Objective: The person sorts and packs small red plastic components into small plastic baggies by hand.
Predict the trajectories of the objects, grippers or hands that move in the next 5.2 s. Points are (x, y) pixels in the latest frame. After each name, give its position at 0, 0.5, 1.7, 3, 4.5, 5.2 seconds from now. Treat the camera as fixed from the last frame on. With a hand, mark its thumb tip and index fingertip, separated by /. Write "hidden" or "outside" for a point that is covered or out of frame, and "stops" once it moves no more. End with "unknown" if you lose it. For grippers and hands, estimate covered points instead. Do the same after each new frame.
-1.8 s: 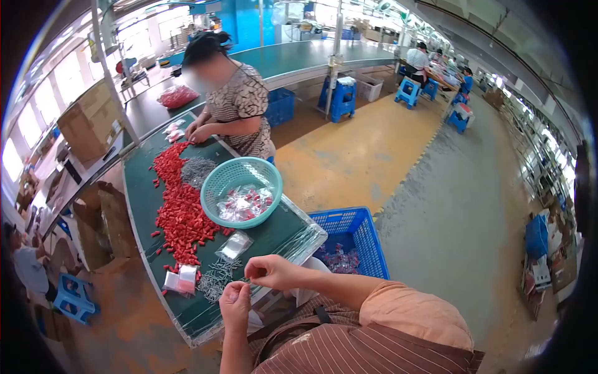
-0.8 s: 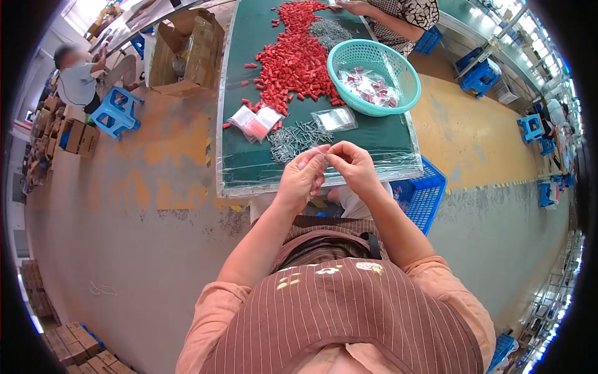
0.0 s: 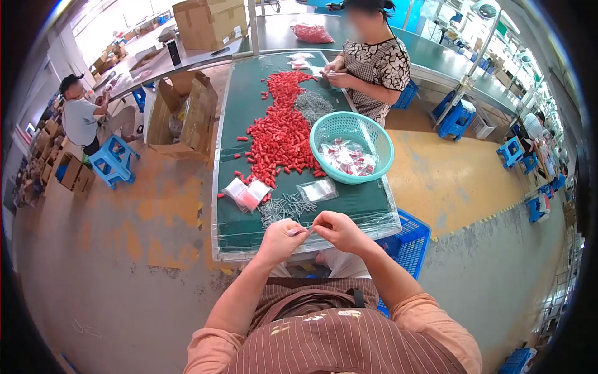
small clear zip baggie: (309, 232) (306, 228) (303, 225) (276, 238) (280, 220) (273, 217)
folded bunch of empty baggies: (293, 232) (295, 236) (286, 234) (261, 241) (271, 220) hidden
left hand: (306, 235)/(304, 233) (308, 235)/(301, 237) (295, 230)/(292, 232) (272, 236)/(273, 237) (278, 219)/(276, 221) (261, 216)/(261, 216)
right hand: (317, 228)/(318, 226) (309, 232)/(310, 230) (313, 229)/(314, 229) (292, 204)/(292, 201) (282, 220)/(283, 218) (299, 191)/(297, 188)

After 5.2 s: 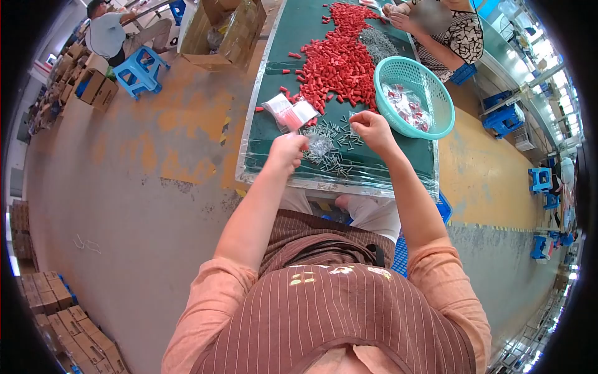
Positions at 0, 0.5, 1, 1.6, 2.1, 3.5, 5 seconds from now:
small clear zip baggie: (318, 145) (297, 138) (303, 140) hidden hidden (346, 158) (440, 217)
folded bunch of empty baggies: hidden hidden hidden hidden hidden (329, 149) (422, 208)
left hand: (304, 140)/(304, 141) (289, 136)/(288, 140) (293, 139)/(290, 142) (296, 141)/(294, 146) (295, 142)/(295, 148) (337, 149)/(335, 152) (436, 216)/(435, 215)
right hand: (353, 124)/(351, 121) (348, 92)/(357, 77) (350, 98)/(350, 97) (340, 102)/(338, 98) (338, 101)/(341, 98) (362, 155)/(356, 141) (446, 216)/(450, 209)

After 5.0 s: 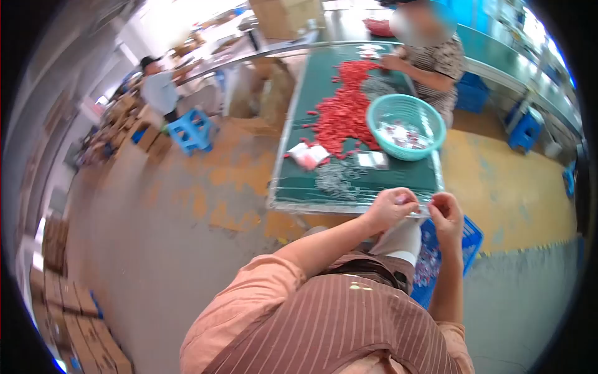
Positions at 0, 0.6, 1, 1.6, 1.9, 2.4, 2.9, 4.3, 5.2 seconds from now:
small clear zip baggie: (423, 207) (391, 189) (444, 209) hidden hidden hidden hidden hidden hidden
small clear zip baggie: hidden hidden hidden hidden hidden hidden (309, 152) (315, 136) (314, 138)
folded bunch of empty baggies: (401, 199) (377, 177) (324, 144) (268, 160) (272, 154) (278, 144) (284, 135) (298, 134) (300, 140)
small red plastic component: hidden (396, 187) (444, 213) hidden hidden hidden hidden hidden hidden
left hand: (416, 204)/(416, 204) (391, 183)/(391, 184) (333, 149)/(335, 146) (277, 169)/(278, 169) (271, 166)/(266, 170) (274, 149)/(279, 154) (297, 136)/(304, 139) (313, 137)/(307, 139) (311, 141)/(309, 143)
right hand: (431, 206)/(434, 198) (402, 184)/(405, 179) (454, 202)/(455, 200) (272, 176)/(282, 171) (264, 173)/(269, 175) (277, 158)/(281, 161) (317, 150)/(319, 149) (316, 140)/(320, 144) (313, 138)/(318, 142)

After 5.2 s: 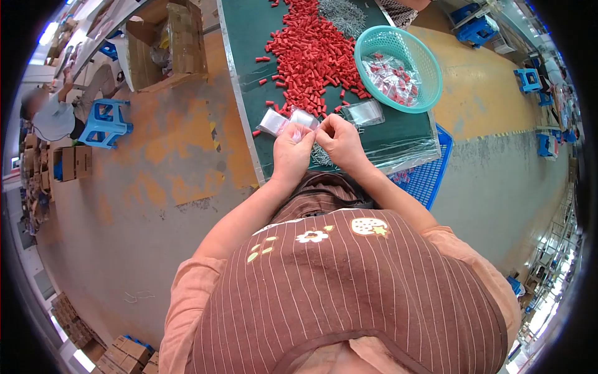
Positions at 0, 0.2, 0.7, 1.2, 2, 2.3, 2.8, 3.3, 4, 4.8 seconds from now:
small clear zip baggie: (316, 129) (319, 131) (314, 132) (306, 131) (323, 133) (322, 125) (316, 119) (300, 132) (312, 129) (294, 124)
folded bunch of empty baggies: (296, 136) (296, 137) (291, 136) (281, 132) (307, 122) (311, 122) (289, 114) (276, 118) (291, 127) (272, 115)
small metal screw: hidden hidden hidden hidden (337, 114) (324, 121) hidden hidden hidden hidden
small metal screw: hidden hidden hidden hidden hidden hidden hidden (327, 133) (315, 118) hidden
left hand: (313, 135)/(310, 137) (310, 131)/(307, 132) (303, 133)/(304, 134) (298, 132)/(293, 135) (316, 128)/(307, 127) (321, 128)/(313, 127) (305, 122)/(301, 125) (292, 121)/(290, 123) (300, 131)/(298, 133) (286, 116)/(283, 118)
right hand: (317, 131)/(323, 133) (322, 137)/(328, 139) (335, 137)/(339, 134) (331, 126)/(333, 124) (338, 121)/(336, 117) (328, 129)/(329, 124) (336, 129)/(335, 124) (333, 137)/(332, 135) (321, 117)/(321, 114) (324, 102)/(323, 99)

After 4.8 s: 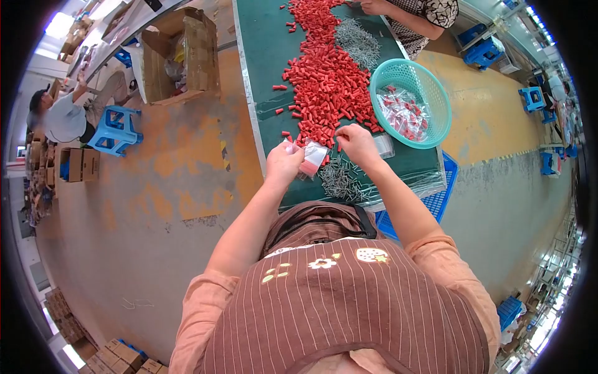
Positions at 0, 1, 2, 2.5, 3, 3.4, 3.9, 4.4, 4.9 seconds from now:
small clear zip baggie: (310, 159) (327, 153) (334, 159) (335, 164) (345, 160) (352, 156) (375, 176) hidden hidden
folded bunch of empty baggies: (290, 149) (313, 149) (314, 150) (316, 153) (318, 156) (320, 154) (351, 165) (349, 187) (325, 162)
left hand: (303, 151)/(300, 152) (323, 154)/(323, 154) (326, 156)/(326, 157) (337, 156)/(336, 158) (343, 156)/(341, 154) (344, 154)/(343, 153) (373, 170)/(371, 169) (369, 164)/(367, 167) (350, 164)/(348, 165)
right hand: (340, 138)/(339, 135) (337, 157)/(324, 136) (336, 157)/(332, 145) (340, 167)/(339, 161) (355, 160)/(354, 150) (362, 159)/(365, 141) (385, 175)/(390, 161) (426, 180)/(425, 172) (359, 160)/(358, 155)

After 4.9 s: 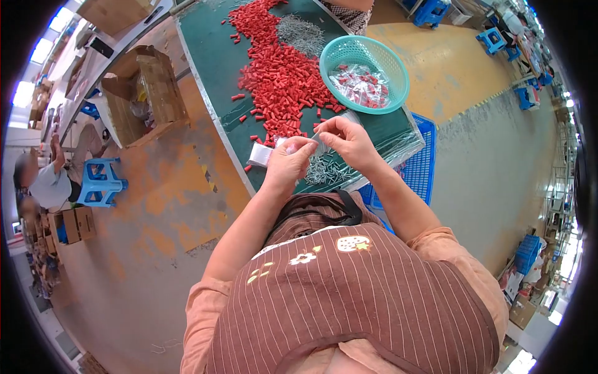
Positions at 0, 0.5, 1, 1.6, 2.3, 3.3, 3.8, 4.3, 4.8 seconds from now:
small clear zip baggie: (319, 142) (320, 142) (322, 144) (309, 135) (312, 143) (287, 161) (291, 161) (297, 161) (298, 159)
folded bunch of empty baggies: (290, 149) (294, 142) (292, 142) hidden hidden (264, 158) (273, 157) stops
left hand: (314, 144)/(313, 145) (311, 139)/(311, 135) (314, 144)/(313, 144) (308, 147)/(303, 147) (306, 142)/(300, 145) (276, 155)/(276, 157) (285, 156)/(285, 157) stops
right hand: (321, 137)/(319, 133) (326, 140)/(322, 132) (326, 137)/(321, 125) (313, 145)/(314, 142) (321, 147)/(322, 146) (319, 156)/(317, 154) (324, 154)/(321, 151) (327, 152)/(324, 147) (326, 148)/(323, 145)

